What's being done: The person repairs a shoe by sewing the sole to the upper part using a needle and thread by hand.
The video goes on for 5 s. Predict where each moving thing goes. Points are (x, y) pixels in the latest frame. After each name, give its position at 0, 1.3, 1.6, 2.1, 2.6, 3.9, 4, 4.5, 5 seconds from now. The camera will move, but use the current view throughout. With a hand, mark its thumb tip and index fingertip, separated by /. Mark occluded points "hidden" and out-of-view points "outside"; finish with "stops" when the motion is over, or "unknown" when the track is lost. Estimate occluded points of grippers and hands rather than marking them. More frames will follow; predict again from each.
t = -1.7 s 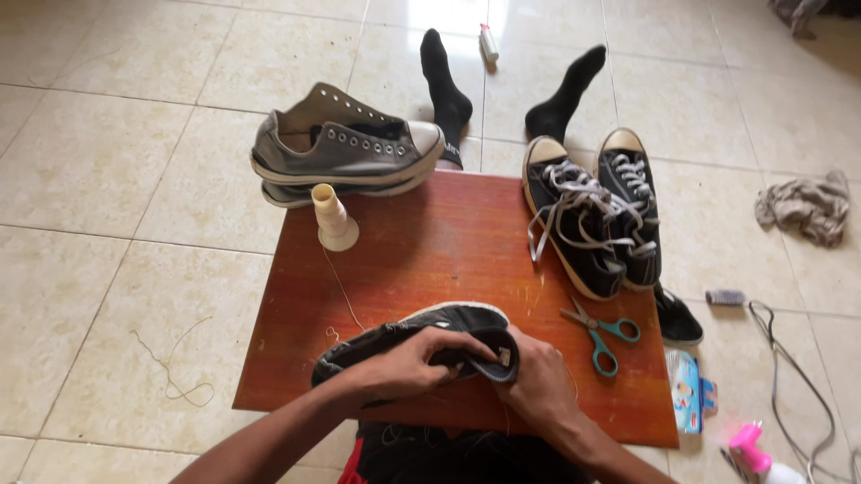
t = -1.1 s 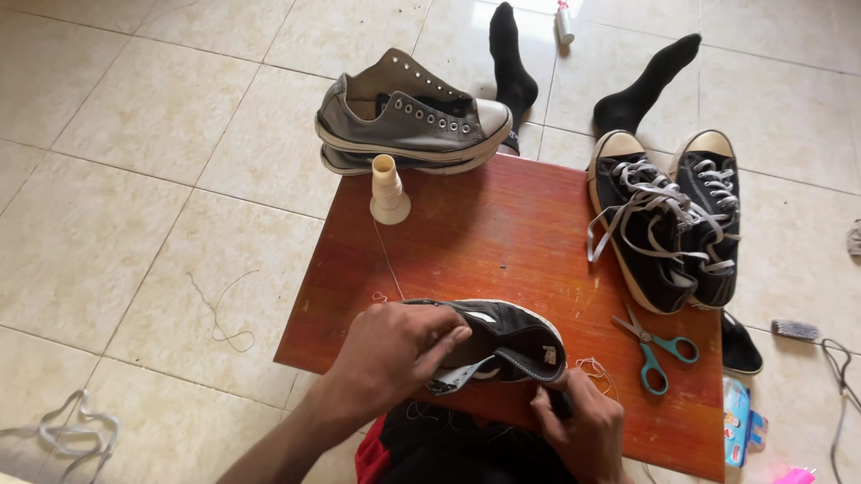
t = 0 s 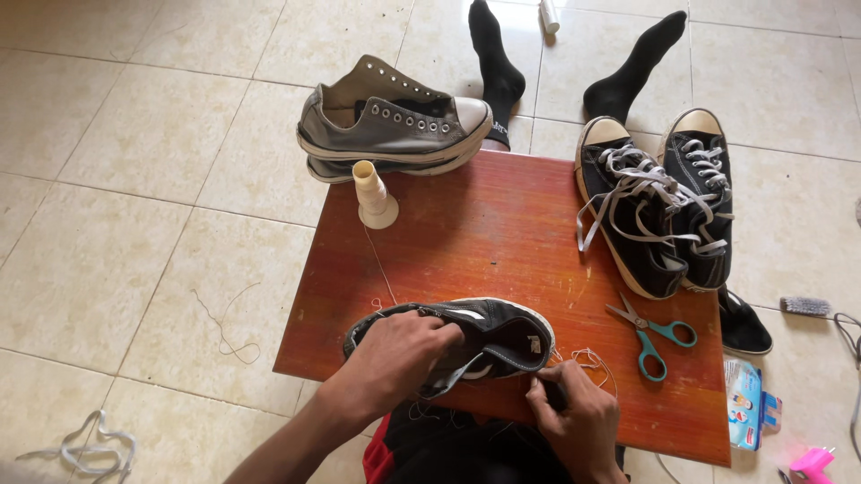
black laceless sneaker with white stripe: (460, 342) (457, 338) (455, 337) (447, 338) (439, 339) (452, 340) (453, 341) (458, 344) (482, 345)
left hand: (436, 357)/(445, 350) (495, 358)/(500, 367) (490, 351)/(505, 348) (460, 362)/(465, 370) (457, 357)/(455, 367) (449, 347)/(475, 340) (465, 350)/(479, 342) (397, 350)/(385, 352) (473, 386)/(480, 383)

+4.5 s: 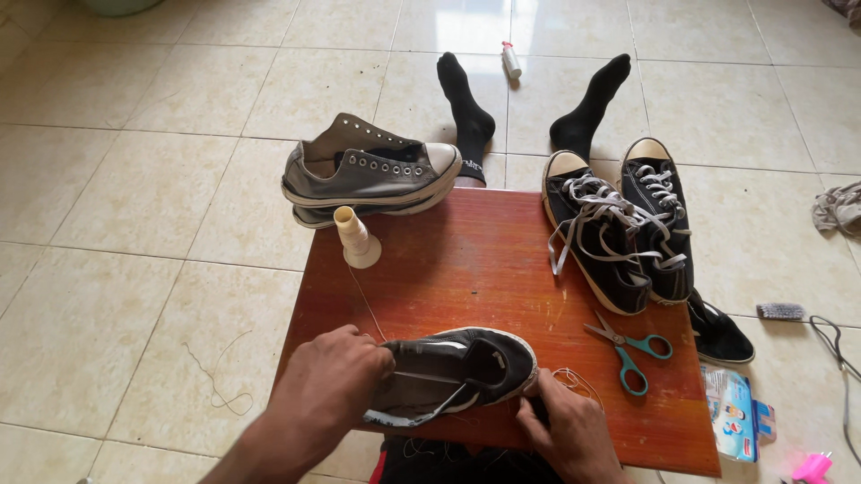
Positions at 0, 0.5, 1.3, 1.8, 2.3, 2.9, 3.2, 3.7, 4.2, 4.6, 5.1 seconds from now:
black-handled sewing awl: (537, 406) (539, 408) (532, 413) (533, 405) (535, 402) (536, 401) hidden hidden hidden (568, 400) (581, 415)
cream sewing thread: (568, 380) (575, 383) (566, 382) (560, 375) (556, 370) (557, 370) (564, 376) (562, 375) (537, 369) (553, 382) (555, 377)
left hand: (384, 383)/(372, 386) (451, 409)/(457, 405) (472, 376)/(479, 381) (458, 390)/(446, 402) (473, 390)/(467, 410) (443, 388)/(451, 386) (443, 388)/(444, 396) (442, 389)/(456, 384) (443, 383)/(460, 374) (445, 384)/(445, 394) (444, 375)/(440, 381)
right hand: (525, 404)/(535, 400) (526, 405)/(533, 399) (521, 400)/(525, 405) (515, 400)/(531, 405) (523, 398)/(540, 403) (519, 398)/(535, 398) (519, 396)/(525, 394) (545, 399)/(524, 381) (524, 385)/(552, 394) (539, 395)/(590, 403) (544, 406)/(555, 412)

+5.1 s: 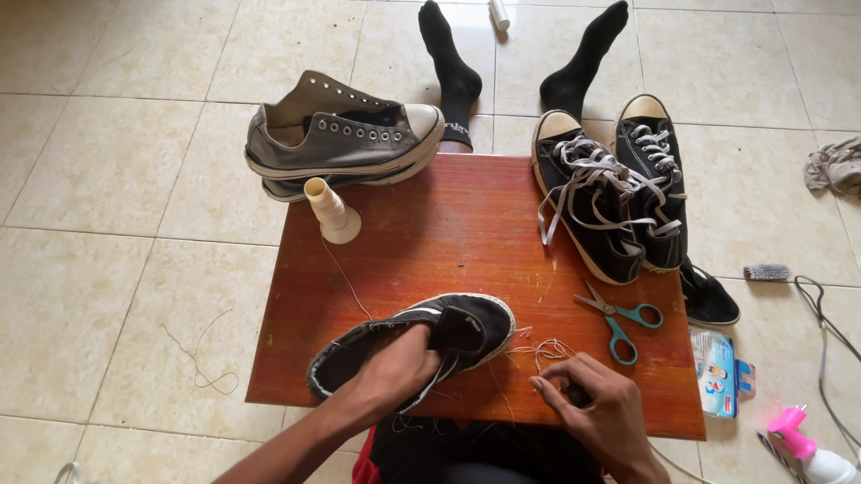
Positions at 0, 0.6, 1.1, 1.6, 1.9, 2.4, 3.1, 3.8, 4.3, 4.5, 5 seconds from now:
black-handled sewing awl: (572, 390) (558, 383) (556, 380) (589, 412) (605, 417) (588, 391) (539, 376) (674, 409) (697, 372) (627, 344) (557, 354)
cream sewing thread: (545, 352) (533, 357) (518, 355) (540, 367) (545, 370) (540, 365) (539, 351) (561, 371) (576, 344) (565, 345) (525, 346)
left hand: (430, 354)/(425, 359) (423, 350)/(415, 357) (432, 354)/(421, 363) (427, 352)/(422, 360) (430, 350)/(420, 362) (421, 354)/(417, 363) (420, 356)/(408, 356) (420, 351)/(410, 367) stops
right hand: (534, 382)/(545, 388) (523, 379)/(528, 390) (523, 364)/(510, 368) (549, 408)/(548, 407) (562, 417)/(574, 419) (558, 378)/(564, 378) (520, 362)/(525, 349) (662, 377)/(667, 395) (663, 332)/(694, 277) (605, 328)/(620, 311) (530, 350)/(536, 338)

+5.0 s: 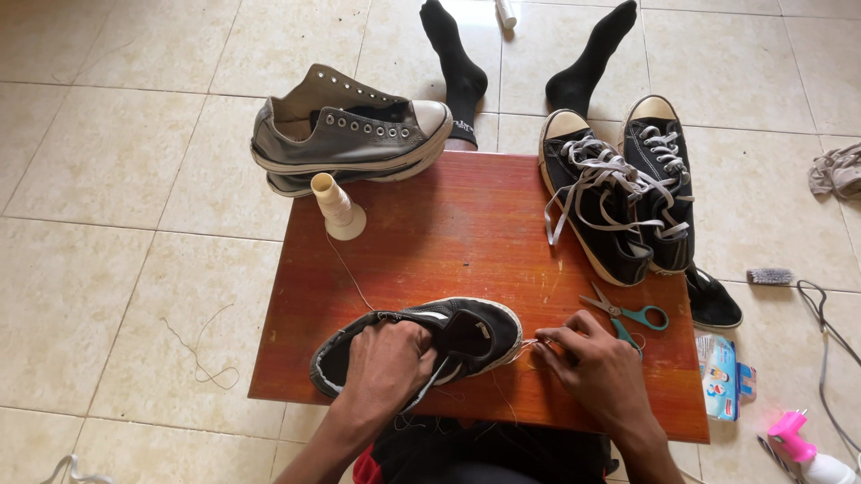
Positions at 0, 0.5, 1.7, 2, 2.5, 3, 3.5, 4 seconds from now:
black-handled sewing awl: (562, 354) hidden (580, 371) (581, 371) (574, 383) (571, 387) (535, 356) (538, 332)
cream sewing thread: (530, 346) (541, 352) (543, 352) (542, 351) (543, 359) (539, 364) (614, 371) (419, 344)
left hand: (431, 351)/(414, 365) (397, 340)/(383, 360) (392, 328)/(360, 356) (389, 350)/(381, 375) (427, 357)/(420, 352) (432, 359)/(435, 349) (440, 366)/(436, 384) (369, 318)/(365, 328)
right hand: (536, 349)/(541, 338) (557, 361)/(572, 359) (552, 356)/(558, 370) (552, 356)/(557, 369) (541, 369)/(547, 380) (536, 374)/(542, 383) (495, 341)/(504, 310) (504, 324)/(527, 332)

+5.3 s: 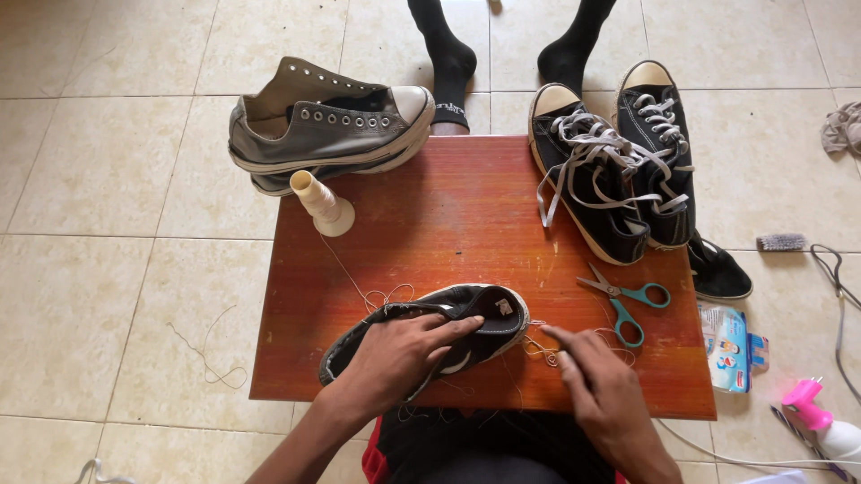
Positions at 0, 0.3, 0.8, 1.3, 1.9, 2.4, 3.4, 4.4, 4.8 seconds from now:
black laceless sneaker with white stripe: (425, 335) (425, 333) (425, 335) (424, 334) (423, 335) (421, 339) (408, 340) (432, 344) (427, 343)
black-handled sewing awl: (573, 363) (558, 374) (556, 375) (555, 374) (553, 371) (542, 352) (534, 345) (541, 383) (543, 384)
left hand: (454, 351)/(482, 318) (455, 350)/(481, 320) (453, 350)/(481, 320) (457, 350)/(481, 322) (448, 345)/(482, 326) (467, 356)/(496, 347) (445, 371)/(488, 367) (450, 346)/(440, 348) (432, 361)/(436, 362)
right hand: (562, 358)/(542, 326) (534, 370)/(531, 352) (534, 369)/(530, 353) (534, 369)/(529, 353) (536, 365)/(528, 349) (530, 354)/(536, 348) (521, 347)/(525, 345) (523, 376)/(528, 372) (525, 376)/(528, 372)

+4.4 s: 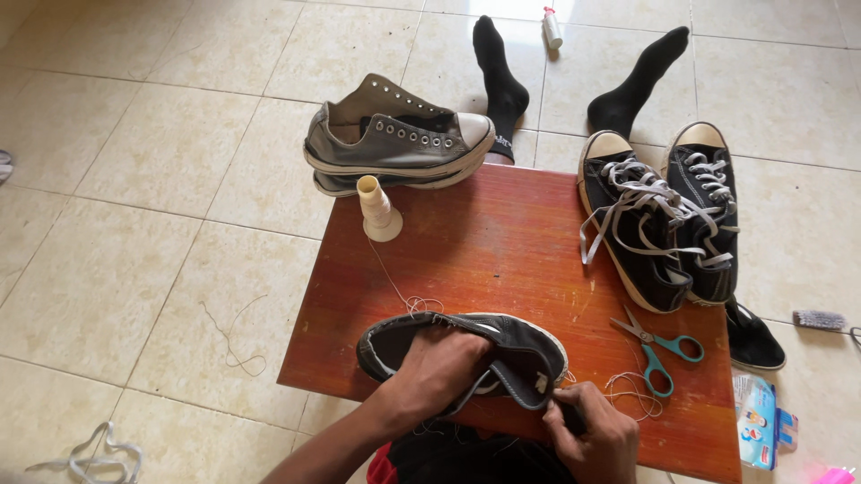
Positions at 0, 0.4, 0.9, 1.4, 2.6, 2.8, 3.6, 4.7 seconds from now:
cream sewing thread: (626, 393) (626, 393) (631, 393) (642, 393) (632, 391) (635, 392) (651, 396) (635, 395)
left hand: (482, 362)/(474, 362) (464, 374)/(467, 376) (481, 375)/(454, 377) (471, 402)/(466, 399) (487, 370)/(519, 368) (497, 376)/(525, 379) (500, 370)/(516, 369) (472, 368)/(483, 366)
right hand: (551, 404)/(557, 401) (553, 404)/(557, 401) (552, 403)/(557, 401) (553, 402)/(557, 404) (550, 406)/(559, 409) (556, 403)/(567, 411) (563, 393)/(574, 398) (553, 388)/(565, 386)

